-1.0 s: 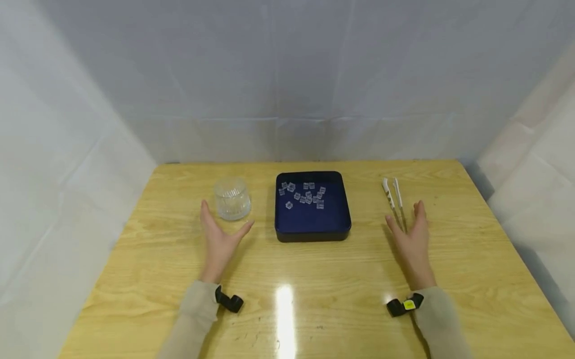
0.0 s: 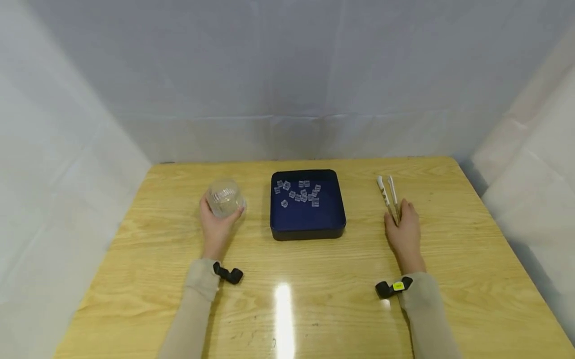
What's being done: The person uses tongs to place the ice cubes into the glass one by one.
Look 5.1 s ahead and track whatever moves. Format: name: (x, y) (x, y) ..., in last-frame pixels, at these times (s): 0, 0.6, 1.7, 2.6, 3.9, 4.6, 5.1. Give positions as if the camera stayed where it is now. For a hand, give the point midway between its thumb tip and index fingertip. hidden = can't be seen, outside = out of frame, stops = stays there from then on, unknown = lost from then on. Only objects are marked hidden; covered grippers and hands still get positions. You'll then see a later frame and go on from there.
clear ribbed glass: (225, 199) (228, 203) (250, 260) (306, 279) (318, 282) stops
white-tipped metal tongs: (391, 201) (392, 201) (392, 201) (392, 201) (395, 196) (371, 180) (353, 189)
left hand: (222, 198) (226, 205) (247, 260) (301, 279) (311, 280) stops
right hand: (385, 206) (386, 206) (386, 207) (386, 206) (386, 201) (367, 190) (351, 197)

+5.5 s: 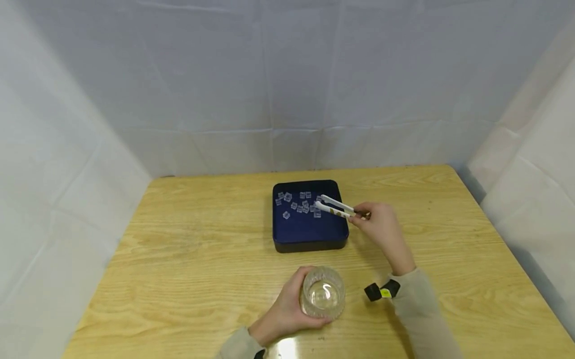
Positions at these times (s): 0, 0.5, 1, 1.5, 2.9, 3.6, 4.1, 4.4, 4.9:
white-tipped metal tongs: (341, 208) (336, 214) (335, 217) (334, 217) (335, 216) (338, 212) (342, 215) (345, 217) (353, 222)
right hand: (342, 214) (336, 217) (333, 221) (333, 220) (334, 220) (339, 221) (345, 223) (348, 226) (358, 233)

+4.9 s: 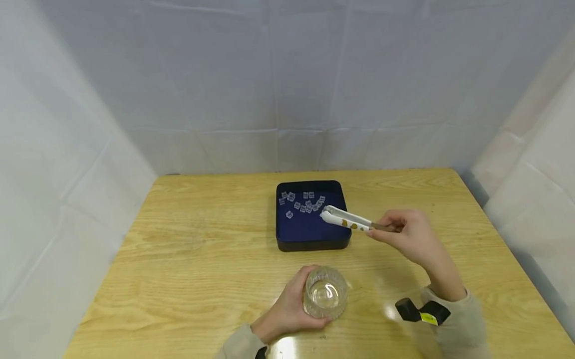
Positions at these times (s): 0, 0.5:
white-tipped metal tongs: (356, 221) (362, 238)
clear ice cube: (324, 211) (324, 230)
right hand: (361, 233) (369, 247)

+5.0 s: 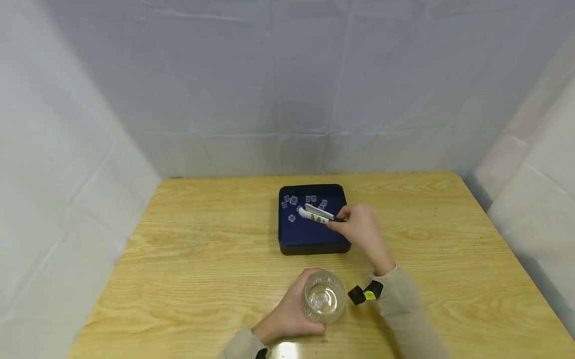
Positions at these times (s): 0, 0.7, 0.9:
right hand: (323, 223) (312, 223) (311, 224)

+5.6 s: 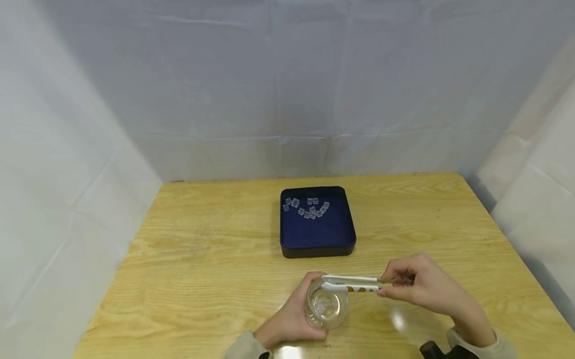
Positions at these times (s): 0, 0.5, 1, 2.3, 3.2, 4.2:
white-tipped metal tongs: (363, 284) (363, 289) (362, 289) (353, 250) (341, 225) (329, 218)
right hand: (371, 288) (369, 292) (368, 291) (358, 256) (344, 232) (331, 223)

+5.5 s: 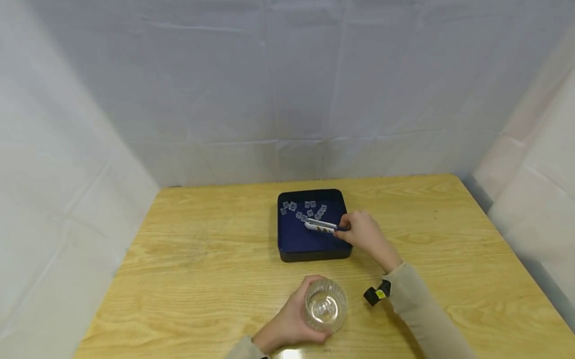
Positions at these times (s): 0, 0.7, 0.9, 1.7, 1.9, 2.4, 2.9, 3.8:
white-tipped metal tongs: (327, 226) (326, 230) (328, 230) (333, 231) (335, 230) (341, 229) (346, 233) (357, 263)
clear ice cube: (309, 222) (307, 226) (309, 225) (312, 224) (313, 223) (316, 221) (319, 224) (320, 256)
right hand: (329, 232) (329, 235) (330, 235) (340, 237) (341, 237) (345, 238) (351, 241) (364, 269)

